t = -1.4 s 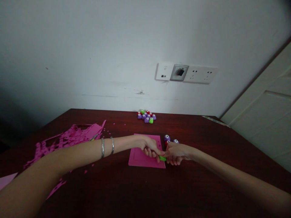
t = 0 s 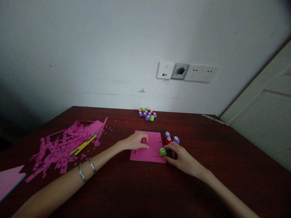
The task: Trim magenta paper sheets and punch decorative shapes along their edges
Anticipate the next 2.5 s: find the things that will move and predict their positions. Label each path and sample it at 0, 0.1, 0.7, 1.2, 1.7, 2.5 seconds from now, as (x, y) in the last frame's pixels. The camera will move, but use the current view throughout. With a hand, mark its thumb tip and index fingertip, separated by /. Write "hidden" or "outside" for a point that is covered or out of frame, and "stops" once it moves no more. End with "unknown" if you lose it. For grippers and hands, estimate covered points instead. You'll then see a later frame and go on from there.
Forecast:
green craft punch: (163, 152) (163, 153) (166, 152) (172, 151) stops
left hand: (150, 148)/(147, 144) (149, 148)/(147, 144) (149, 148)/(147, 144) (149, 148)/(147, 144) (149, 148)/(147, 144) (139, 117)/(137, 116)
right hand: (166, 157)/(163, 151) (165, 157)/(162, 151) (169, 154)/(165, 152) (175, 154)/(172, 151) (180, 144)/(186, 149) (180, 145)/(186, 150)

